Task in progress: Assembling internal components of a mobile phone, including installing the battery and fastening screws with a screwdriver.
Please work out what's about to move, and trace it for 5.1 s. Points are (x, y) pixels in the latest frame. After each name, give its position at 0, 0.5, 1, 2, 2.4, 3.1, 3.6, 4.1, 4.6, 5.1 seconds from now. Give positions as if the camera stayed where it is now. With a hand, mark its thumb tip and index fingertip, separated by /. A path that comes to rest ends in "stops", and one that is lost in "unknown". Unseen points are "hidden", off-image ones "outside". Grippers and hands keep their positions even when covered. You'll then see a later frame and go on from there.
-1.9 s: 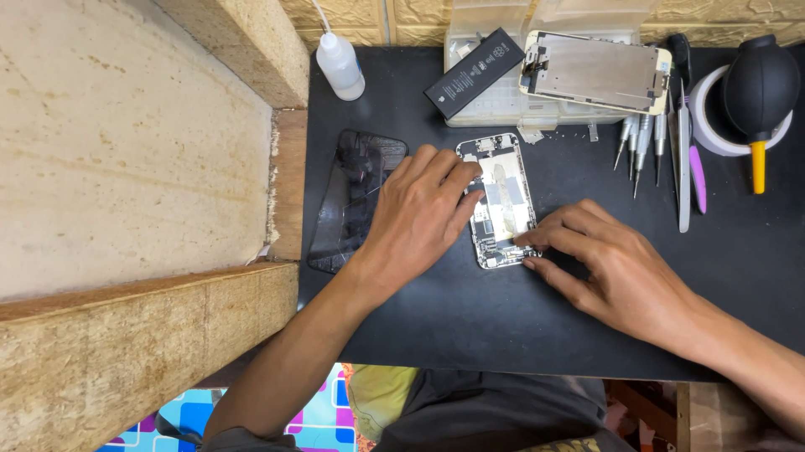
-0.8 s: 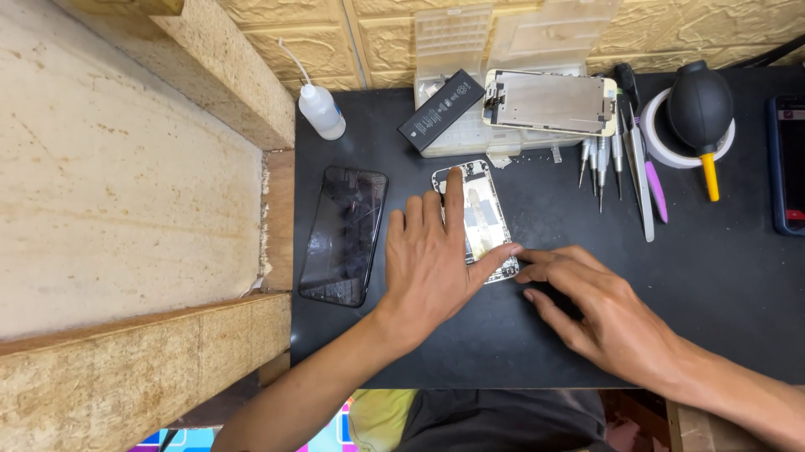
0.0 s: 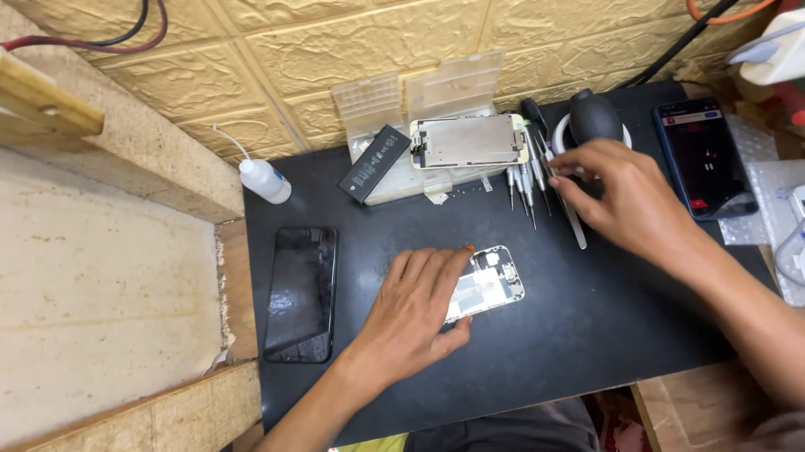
red-capped precision screwdriver: (527, 181) (527, 181) (534, 156) (478, 220) (475, 233) (465, 237) (471, 239) (466, 241) (469, 232) (471, 236)
left hand: (467, 315)/(471, 252) (465, 321)/(448, 253) (463, 317)/(448, 262) (460, 318)/(435, 258) (460, 316)/(433, 261) (459, 315)/(432, 262) (460, 315)/(433, 262) (459, 315)/(434, 260) (460, 315)/(432, 261) (459, 317)/(434, 251)
right hand: (555, 183)/(552, 171) (532, 164)/(536, 162) (551, 165)/(551, 174) (477, 243)/(491, 195) (474, 248)/(496, 212) (467, 251)/(483, 216) (473, 253)/(490, 221) (462, 270)/(478, 225) (469, 249)/(481, 212) (466, 262)/(489, 217)

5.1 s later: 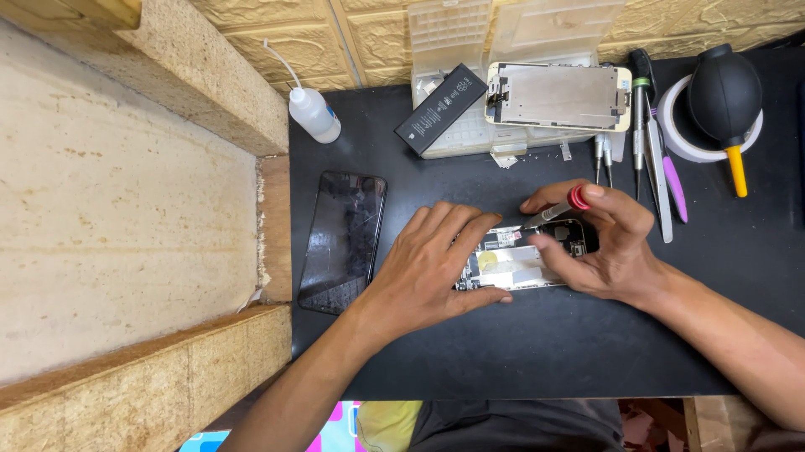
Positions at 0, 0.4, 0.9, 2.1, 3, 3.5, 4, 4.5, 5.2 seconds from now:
red-capped precision screwdriver: (552, 212) (552, 212) (612, 154) (566, 196) (549, 199) (552, 204) (578, 168) (614, 139) (682, 123)
left hand: (514, 299)/(497, 222) (515, 300)/(498, 221) (514, 296)/(498, 222) (502, 281)/(497, 213) (490, 300)/(472, 242) (484, 307)/(467, 249) (493, 296)/(477, 231) (488, 302)/(478, 232) (490, 306)/(482, 228)
right hand: (533, 240)/(586, 195) (535, 234)/(588, 189) (573, 175)/(598, 165) (527, 198)/(530, 187) (527, 221)/(587, 151) (529, 218)/(602, 171) (555, 182)/(624, 133) (592, 149)/(672, 83) (658, 153)/(734, 15)

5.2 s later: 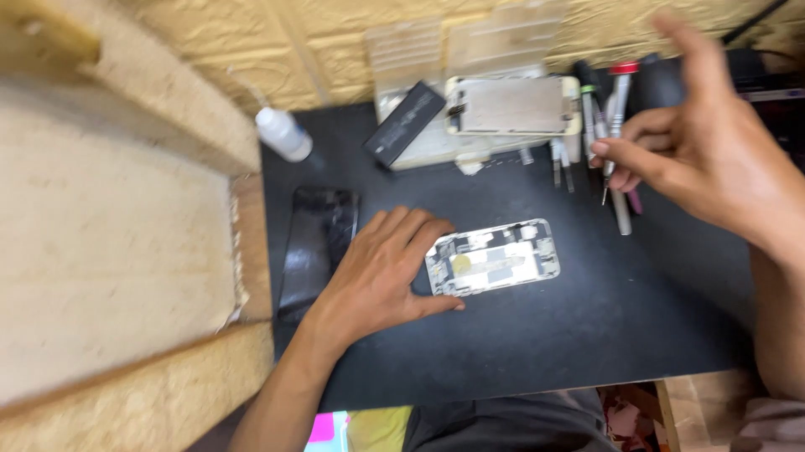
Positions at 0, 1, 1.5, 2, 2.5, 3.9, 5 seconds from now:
red-capped precision screwdriver: (616, 126) (458, 243) (451, 247) (452, 253) (456, 238) (476, 213) (608, 112)
left hand: (464, 309)/(449, 234) (457, 308)/(428, 241) (451, 310)/(426, 244) (450, 310)/(429, 240) (453, 310)/(428, 241) (460, 311)/(428, 240) (459, 313)/(435, 240)
right hand: (599, 153)/(646, 30) (445, 265)/(466, 229) (442, 264)/(449, 229) (435, 276)/(446, 238) (441, 263)/(460, 215) (457, 216)/(443, 205) (621, 151)/(622, 111)

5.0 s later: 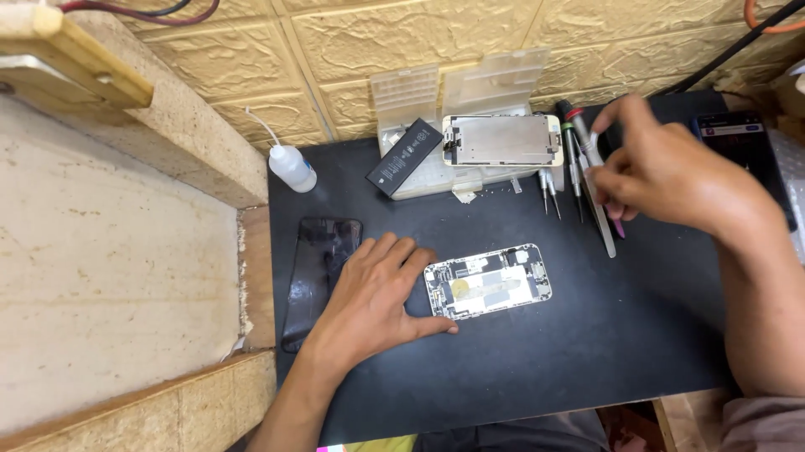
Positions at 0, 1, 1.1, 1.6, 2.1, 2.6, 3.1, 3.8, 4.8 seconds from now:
red-capped precision screwdriver: (587, 143) (556, 182) stops
green-capped precision screwdriver: (574, 169) (570, 156) (573, 145) (659, 66) (475, 255) (457, 268) (454, 269) (446, 280) (450, 276)
left hand: (456, 333)/(432, 262) (459, 331)/(432, 262) (458, 331)/(431, 264) (459, 328)/(432, 258) (452, 327)/(428, 262) (456, 331)/(426, 262) (458, 331)/(427, 262) (456, 331)/(426, 262) (457, 339)/(404, 247)
right hand: (601, 177)/(599, 143) (574, 149)/(576, 144) (580, 140)/(574, 143) (638, 71)/(646, 61) (469, 267)/(503, 226) (455, 288)/(471, 252) (452, 287)/(466, 250) (443, 298)/(454, 270) (462, 279)/(458, 266)

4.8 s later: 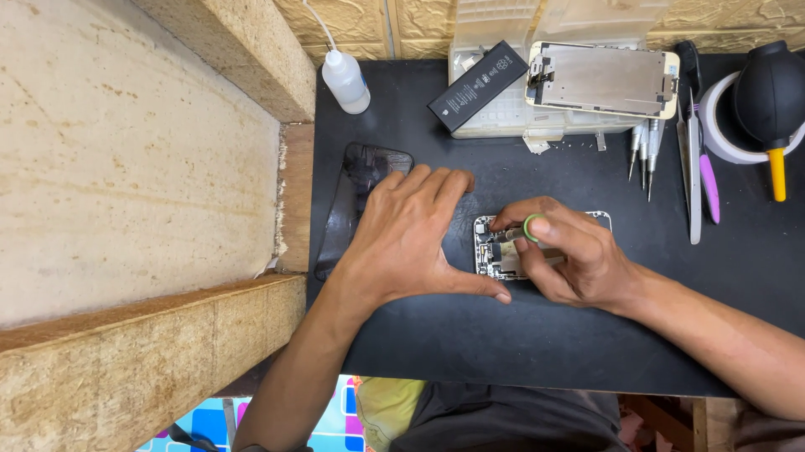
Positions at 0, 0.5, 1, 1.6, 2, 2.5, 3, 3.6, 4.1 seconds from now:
green-capped precision screwdriver: (514, 234) (519, 231) (520, 223) (604, 139) (550, 180) (565, 168) (551, 216) (544, 221) (561, 207)
left hand: (508, 303)/(464, 193) (510, 307)/(474, 205) (512, 304)/(480, 206) (512, 300)/(458, 233) (512, 299)/(460, 232) (512, 300)/(460, 233) (492, 264)/(479, 226) (469, 241)/(484, 219) (480, 242)/(475, 239)
right hand: (524, 240)/(534, 225) (501, 261)/(546, 219) (504, 248)/(553, 208) (561, 159)/(581, 138) (526, 186)/(530, 171) (541, 181)/(547, 165) (516, 240)/(529, 219) (505, 234)/(519, 219) (523, 227)/(538, 209)

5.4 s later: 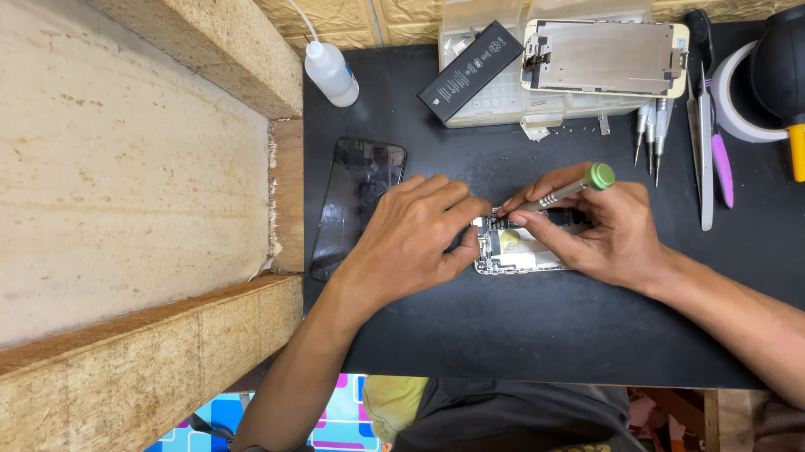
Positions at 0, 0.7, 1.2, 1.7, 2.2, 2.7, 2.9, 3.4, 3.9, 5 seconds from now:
opened white phone chassis: (540, 241) (540, 240) (542, 241) (545, 239) (545, 235) (547, 232) (546, 233) (558, 235) (550, 240) (545, 246)
green-capped precision screwdriver: (553, 197) (553, 195) (548, 202) (549, 201) (568, 187) (562, 193) (562, 193) (750, 77) (765, 117) (714, 94)
left hand: (472, 226)/(481, 213) (481, 234)/(484, 221) (474, 228)/(478, 222) (474, 220)/(477, 218) (488, 221)/(485, 215) (495, 218)/(491, 213) (496, 216)/(489, 215) (498, 223)/(488, 216) (491, 229)/(482, 222) (480, 225)/(479, 227)
right hand: (516, 218)/(532, 198) (516, 217)/(534, 197) (512, 233)/(530, 198) (513, 231)/(530, 196) (526, 206)/(547, 186) (527, 217)/(543, 186) (526, 216)/(546, 185) (660, 117)/(722, 29) (717, 147)/outside (701, 117)/(722, 100)

